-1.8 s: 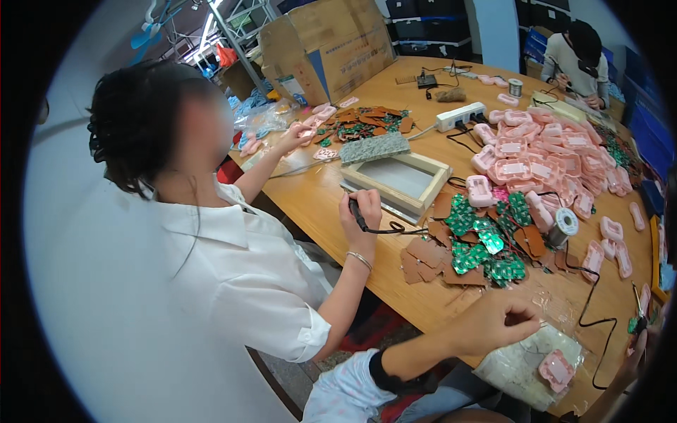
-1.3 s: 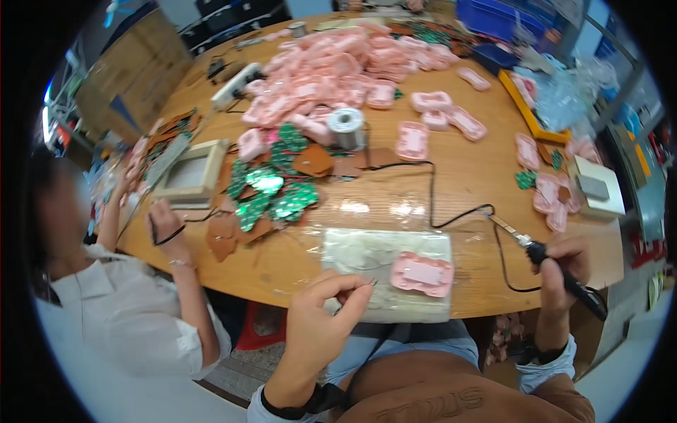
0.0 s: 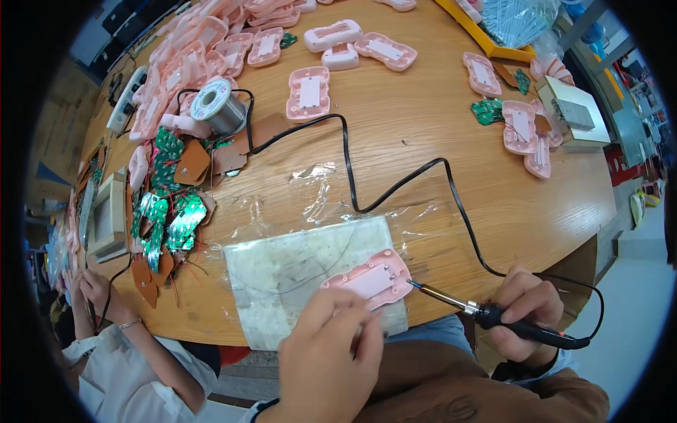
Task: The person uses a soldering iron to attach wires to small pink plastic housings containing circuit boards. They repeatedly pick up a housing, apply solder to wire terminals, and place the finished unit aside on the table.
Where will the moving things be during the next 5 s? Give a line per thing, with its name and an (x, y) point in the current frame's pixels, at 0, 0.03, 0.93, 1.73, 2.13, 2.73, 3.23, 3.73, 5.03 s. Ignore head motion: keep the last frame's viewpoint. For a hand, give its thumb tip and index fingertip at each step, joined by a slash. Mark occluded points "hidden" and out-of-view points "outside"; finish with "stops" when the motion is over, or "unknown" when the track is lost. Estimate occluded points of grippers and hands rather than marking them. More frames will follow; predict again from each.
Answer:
black soldering iron: (497, 318) (500, 318) (478, 315) (483, 306) (475, 305) (488, 294) (489, 294) (501, 292) (539, 265)
pink plastic housing: (367, 282) (367, 282) (372, 284) (371, 284) (369, 283) (369, 285) (367, 286) (364, 285) (444, 58)
left hand: (375, 333)/(369, 329) (372, 343)/(365, 337) (382, 296)/(378, 295) (379, 292)/(373, 295) (379, 289)/(371, 298) (372, 292)/(367, 294) (373, 291)/(368, 295) (377, 295)/(367, 288) (326, 109)/(292, 91)
right hand: (481, 333)/(507, 314) (483, 333)/(509, 313) (462, 330)/(480, 319) (469, 322)/(488, 310) (461, 319)/(479, 309) (473, 309)/(493, 296) (474, 310)/(494, 295) (484, 306)/(507, 294) (533, 273)/(550, 263)

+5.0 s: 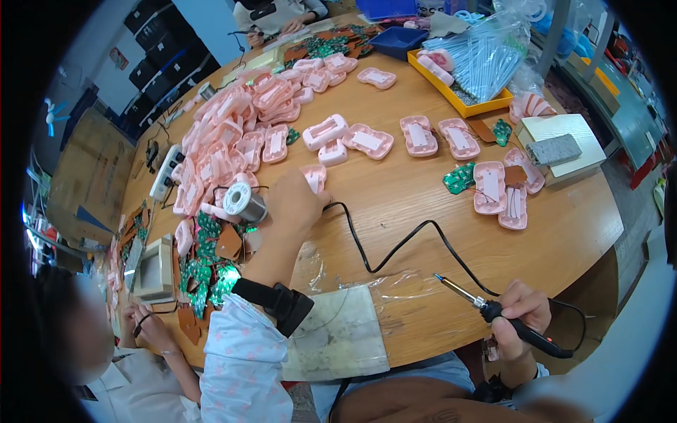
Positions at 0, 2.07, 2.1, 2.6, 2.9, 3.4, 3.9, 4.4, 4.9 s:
black soldering iron: (499, 315) (430, 354) (429, 354) (426, 350) (422, 352) (437, 358) (442, 356) (459, 332) (421, 323)
pink plastic housing: (312, 182) (355, 333) (355, 333) (355, 333) (355, 333) (358, 337) (349, 336) stops
green circuit board with wires: (224, 283) (224, 283) (224, 283) (224, 283) (224, 283) (224, 283) (224, 283) (224, 283) (267, 347)
left hand: (327, 197)/(300, 183) (355, 341)/(350, 338) (355, 340)/(350, 338) (355, 339)/(350, 337) (357, 339)/(352, 338) (361, 346)/(356, 344) (339, 336)/(333, 333) (227, 289)/(218, 284) (260, 352)/(246, 338)
right hand: (493, 323)/(510, 312) (422, 367)/(428, 356) (420, 367)/(426, 356) (417, 362)/(422, 354) (415, 363)/(419, 355) (428, 370)/(435, 361) (434, 369)/(442, 360) (453, 342)/(471, 327) (447, 376)/(430, 299)

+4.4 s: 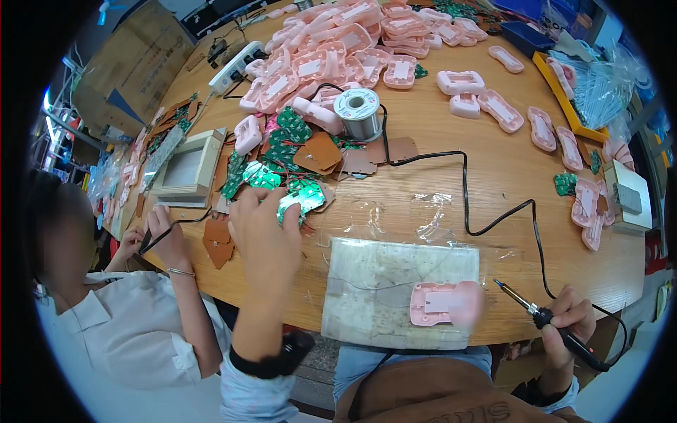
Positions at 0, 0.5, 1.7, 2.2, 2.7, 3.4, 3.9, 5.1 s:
black soldering iron: (548, 321) (561, 299) (549, 310) (516, 351) (519, 353) (531, 343) (525, 335) (549, 319)
pink plastic housing: (444, 304) (444, 304) (444, 304) (446, 303) (446, 303) (450, 296) (457, 293) (455, 292)
green circuit board with wires: (300, 201) (374, 300) hidden hidden hidden (418, 330) hidden hidden
left hand: (295, 210)/(285, 199) (356, 304)/(335, 282) (437, 321)/(443, 316) (447, 319)/(446, 317) (444, 315)/(445, 313) (449, 312)/(447, 308) (454, 300)/(452, 303) (454, 293)/(447, 296)
right hand: (542, 330)/(558, 320) (586, 347)/(560, 279) (530, 338)/(557, 305) (503, 362)/(521, 351) (509, 364)/(523, 358) (518, 354)/(535, 345) (514, 347)/(530, 337) (536, 331)/(558, 322)

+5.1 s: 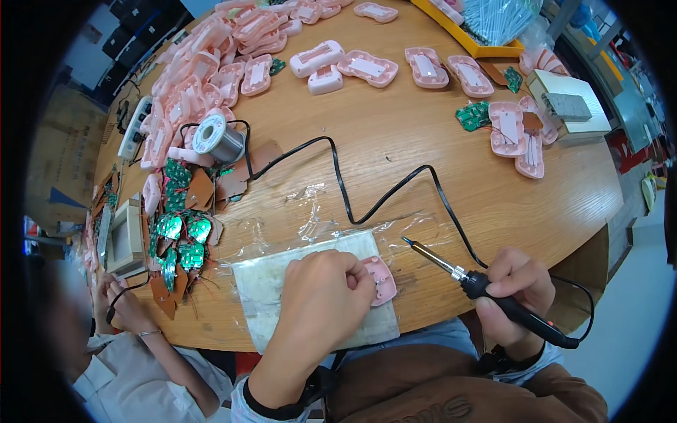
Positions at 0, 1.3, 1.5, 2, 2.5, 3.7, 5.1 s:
black soldering iron: (483, 289) (561, 226) (557, 224) (556, 243) (524, 256) (451, 336) (495, 291)
pink plastic housing: (358, 284) (452, 73) stops
pink plastic housing: (367, 68) (371, 71) (361, 76) (366, 108) (352, 309) (359, 307) (350, 310)
thin solder wire strand: (322, 269) (322, 269) (322, 269) (322, 269) (322, 269) (335, 275) (319, 273)
left hand: (363, 283)/(358, 288) (382, 76)/(365, 67) (379, 91)/(359, 80) (382, 121)/(352, 106) (336, 282)/(321, 267) (362, 314)/(358, 312) (203, 267)/(191, 245)
right hand: (472, 306)/(497, 291) (569, 238)/(578, 227) (561, 236)/(572, 224) (559, 253)/(573, 238) (525, 272)/(547, 251) (443, 349)/(450, 343) (489, 305)/(512, 290)

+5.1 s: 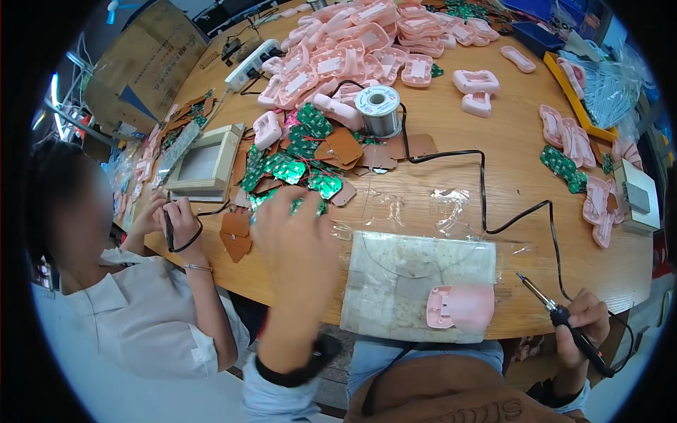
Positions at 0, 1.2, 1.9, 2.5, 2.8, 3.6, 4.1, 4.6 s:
black soldering iron: (564, 319) (559, 264) (560, 314) (525, 355) (529, 355) (539, 344) (540, 340) (531, 336)
pink plastic housing: (460, 307) (460, 307) (460, 307) (462, 305) (463, 305) (461, 304) (469, 296) (467, 298)
green circuit board with wires: (324, 184) (455, 359) (427, 349) (443, 333) (444, 332) (459, 336) (469, 339) (469, 339)
left hand: (318, 221)/(317, 195) (440, 350)/(461, 309) (460, 335)/(460, 330) (460, 320)/(460, 316) (457, 318)/(459, 315) (459, 320)/(457, 314) (465, 311)/(465, 306) (468, 300)/(461, 301)
right hand: (556, 329)/(575, 321) (506, 315)/(547, 281) (521, 361)/(559, 307) (511, 367)/(529, 354) (515, 367)/(531, 357) (526, 357)/(545, 345) (528, 351)/(547, 341) (519, 347)/(536, 336)

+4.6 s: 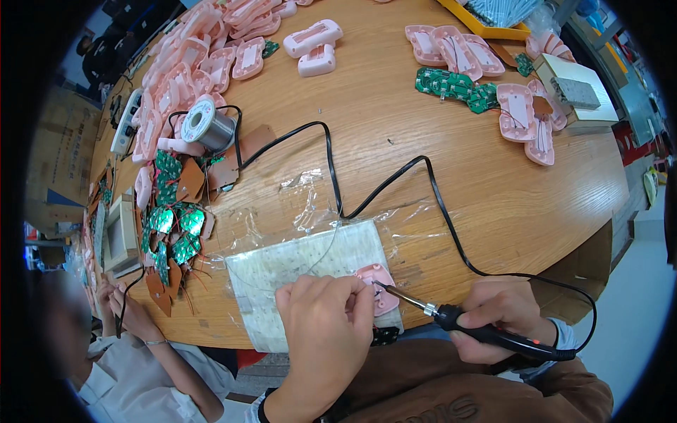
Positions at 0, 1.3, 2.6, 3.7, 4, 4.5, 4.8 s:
black soldering iron: (460, 320) (492, 287) (460, 314) (474, 310) (482, 306) (505, 286) (581, 237)
pink plastic housing: (360, 293) (356, 296) (359, 291) (358, 291) (358, 292) (359, 311) (362, 183)
green circuit board with wires: (384, 335) (384, 335) (384, 335) (384, 335) (384, 335) (362, 350) (374, 277)
left hand: (368, 292)/(359, 296) (369, 290)/(363, 291) (367, 297)/(362, 302) (367, 298)/(364, 306) (365, 297)/(359, 298) (358, 330)/(325, 296) (358, 195)/(338, 179)
right hand: (450, 335)/(464, 322) (483, 303)/(502, 282) (450, 331)/(464, 316) (461, 328)/(480, 311) (464, 325)/(491, 304) (492, 305)/(524, 284) (588, 262)/(598, 241)

